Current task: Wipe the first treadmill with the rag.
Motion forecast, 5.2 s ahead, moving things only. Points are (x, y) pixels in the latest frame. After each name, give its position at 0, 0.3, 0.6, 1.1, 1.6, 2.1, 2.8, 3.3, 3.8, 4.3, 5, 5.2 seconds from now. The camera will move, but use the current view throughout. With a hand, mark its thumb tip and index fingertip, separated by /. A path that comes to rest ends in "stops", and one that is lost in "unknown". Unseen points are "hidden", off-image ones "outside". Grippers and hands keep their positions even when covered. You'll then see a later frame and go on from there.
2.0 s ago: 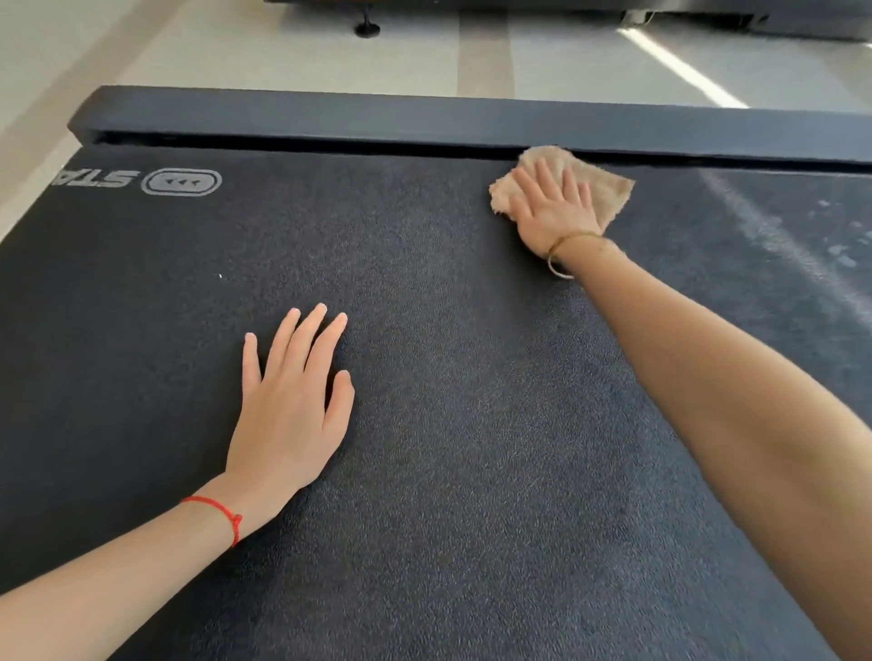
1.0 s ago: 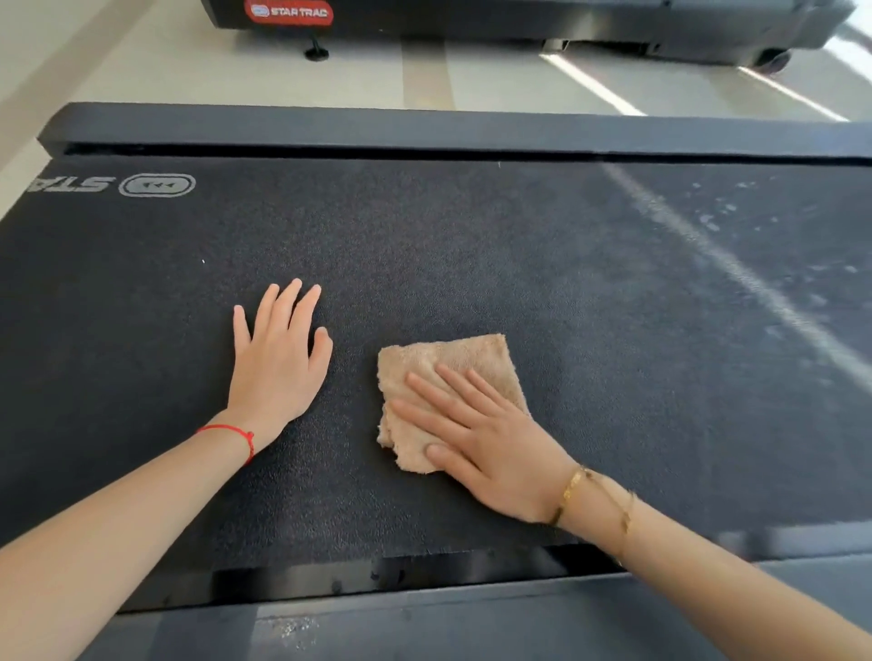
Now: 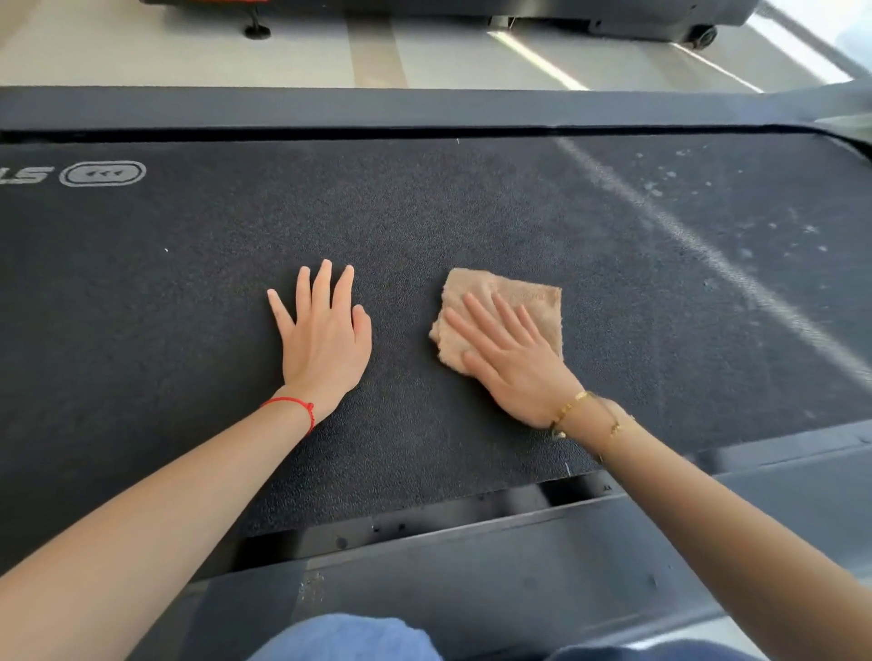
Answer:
beige cleaning rag: (499, 322) (495, 405) (548, 288) (550, 224) (503, 216) (476, 152) (529, 261) (546, 335) (588, 279) (610, 276) (589, 249) (527, 274)
left hand: (354, 306)/(343, 265) (357, 305)/(349, 264) (396, 279)/(387, 242) (417, 267)/(402, 231) (418, 270)/(403, 235) (418, 268)/(403, 234) (418, 268)/(404, 234) (418, 270)/(405, 235) (429, 288)/(412, 251) stops
right hand: (468, 350)/(450, 308) (476, 443)/(451, 393) (521, 306)/(508, 268) (529, 239)/(515, 210) (486, 233)/(465, 208) (448, 160)/(438, 141) (512, 287)/(485, 258) (534, 368)/(502, 332) (559, 296)/(543, 261) (583, 296)/(566, 261) (562, 262)/(547, 233) (506, 295)/(483, 263)

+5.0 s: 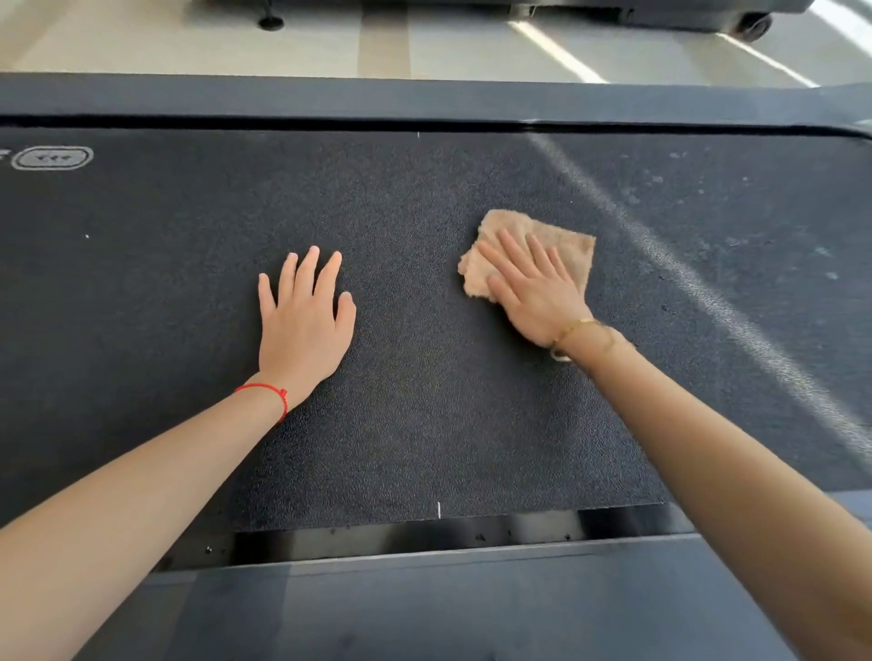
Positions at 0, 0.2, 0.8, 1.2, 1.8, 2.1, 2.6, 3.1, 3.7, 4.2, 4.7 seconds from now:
beige cleaning rag: (527, 259) (447, 282) (417, 143) (463, 144) (466, 231) (491, 240) (587, 259) (562, 397) (614, 370) (576, 210) (594, 151)
left hand: (342, 293)/(330, 252) (340, 296)/(329, 256) (341, 292)/(327, 254) (341, 291)/(330, 253) (342, 292)/(331, 253) (343, 291)/(332, 253) (355, 294)/(349, 253) (458, 287)/(458, 245) (507, 271)/(501, 233) stops
right hand: (494, 272)/(484, 239) (419, 304)/(401, 268) (385, 153)/(380, 135) (434, 154)/(429, 133) (449, 248)/(431, 217) (462, 261)/(445, 227) (554, 274)/(547, 239) (537, 425)/(516, 374) (589, 400)/(564, 352) (545, 222)/(533, 196) (563, 160)/(558, 138)

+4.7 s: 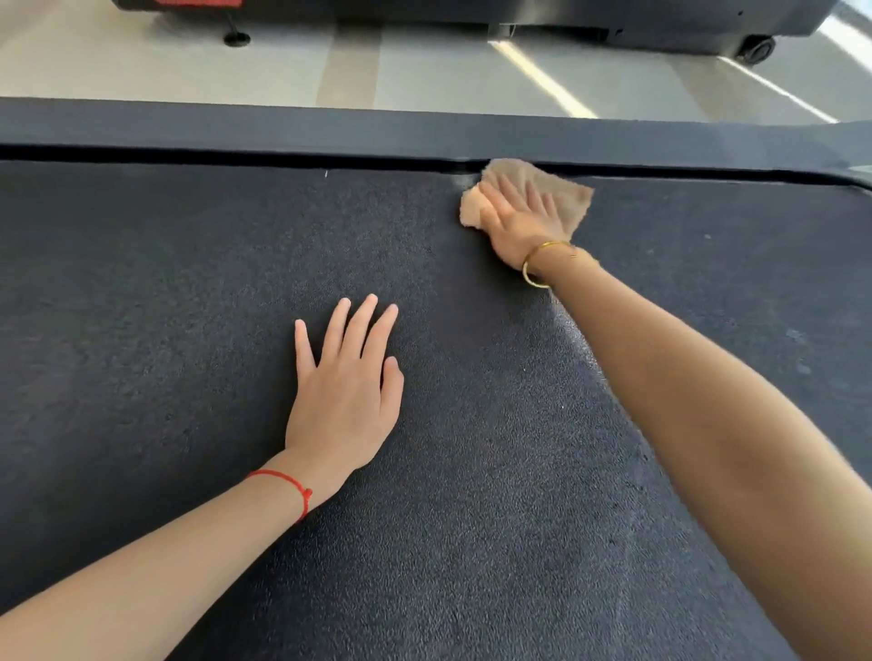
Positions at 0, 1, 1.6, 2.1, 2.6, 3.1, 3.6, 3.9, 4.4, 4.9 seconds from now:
beige cleaning rag: (526, 199) (545, 347) (540, 449) (500, 552) (496, 492) (490, 456) (529, 374) (553, 344) (462, 253) (474, 201)
right hand: (488, 209)/(487, 181) (521, 368)/(499, 321) (514, 480)/(487, 421) (479, 602)/(443, 530) (461, 540)/(430, 474) (454, 500)/(429, 436) (482, 400)/(468, 347) (522, 365)/(507, 319) (429, 270)/(415, 238) (436, 213)/(428, 185)

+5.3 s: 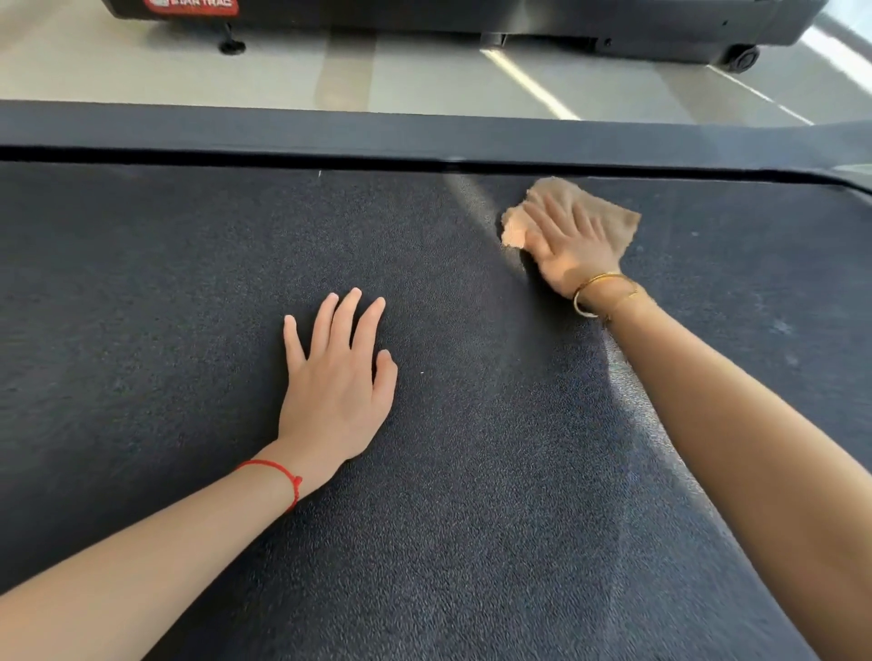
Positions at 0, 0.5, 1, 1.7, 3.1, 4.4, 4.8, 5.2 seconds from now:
beige cleaning rag: (570, 219) (520, 354) (503, 386) (489, 351) (504, 471) (630, 524) (695, 326) (673, 346)
left hand: (382, 351)/(374, 300) (380, 352)/(374, 300) (380, 352)/(373, 302) (378, 351)/(373, 300) (382, 351)/(375, 301) (509, 363)/(506, 311) (517, 359)/(507, 310) (518, 360)/(508, 312)
right hand: (529, 230)/(527, 201) (494, 383)/(470, 336) (471, 420)/(445, 370) (457, 383)/(434, 337) (472, 519)/(442, 456) (591, 566)/(565, 494) (653, 339)/(640, 298) (647, 377)/(620, 330)

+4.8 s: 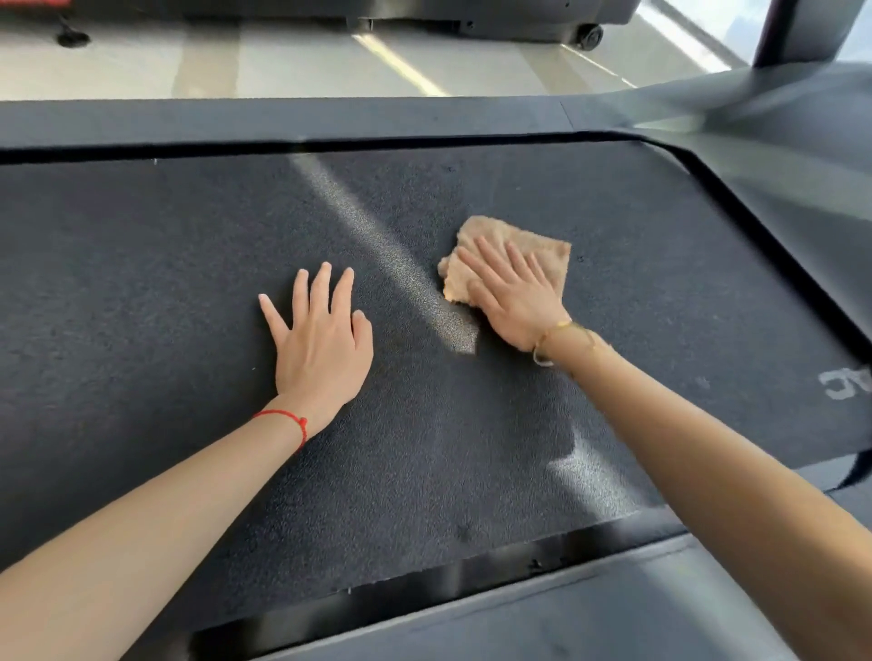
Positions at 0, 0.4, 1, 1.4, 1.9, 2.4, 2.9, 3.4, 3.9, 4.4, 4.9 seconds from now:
beige cleaning rag: (505, 263) (485, 281) (466, 248) (406, 169) (474, 159) (479, 176) (448, 267) (483, 322) (485, 402) (499, 444) (472, 491)
right hand: (473, 278)/(463, 245) (465, 310)/(444, 274) (447, 269)/(427, 238) (374, 177)/(366, 160) (442, 164)/(437, 146) (454, 189)/(445, 163) (428, 292)/(401, 260) (463, 355)/(436, 315) (475, 437)/(438, 392) (486, 483)/(450, 432) (458, 552)/(411, 496)

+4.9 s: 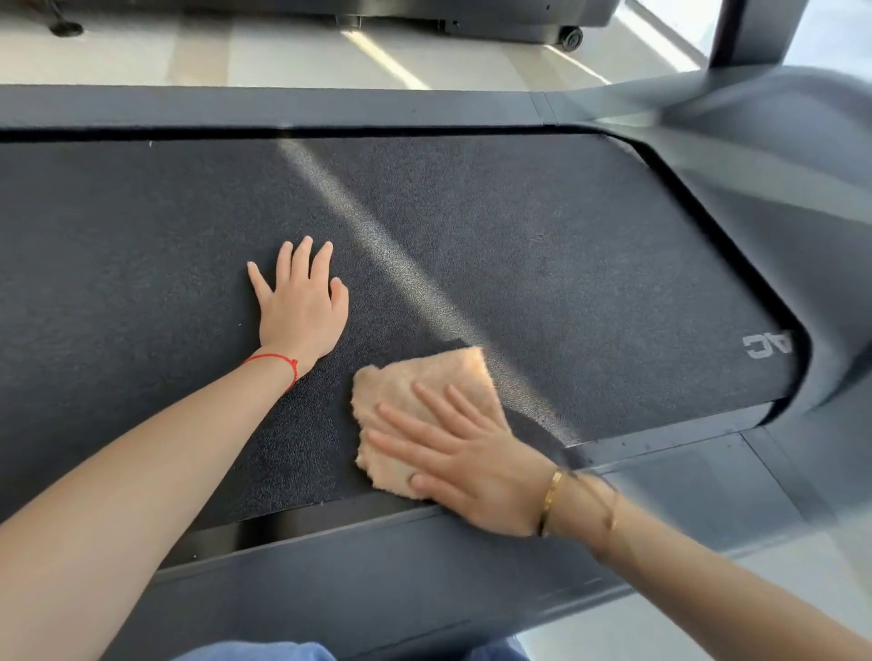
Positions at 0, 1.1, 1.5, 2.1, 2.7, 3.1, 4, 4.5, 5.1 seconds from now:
beige cleaning rag: (428, 421) (514, 359) (523, 346) (490, 224) (480, 152) (469, 185) (555, 215) (592, 319) (611, 349)
left hand: (332, 281)/(324, 245) (347, 284)/(335, 248) (417, 270)/(405, 234) (422, 276)/(406, 240) (422, 275)/(405, 239) (430, 269)/(407, 236) (423, 277)/(407, 242) (427, 276)/(416, 242) (489, 283)/(480, 246)
right hand: (415, 470)/(376, 425) (492, 388)/(479, 339) (505, 374)/(482, 333) (464, 249)/(450, 219) (451, 162)/(445, 141) (452, 203)/(434, 177) (528, 232)/(515, 205) (572, 349)/(553, 307) (590, 378)/(573, 334)

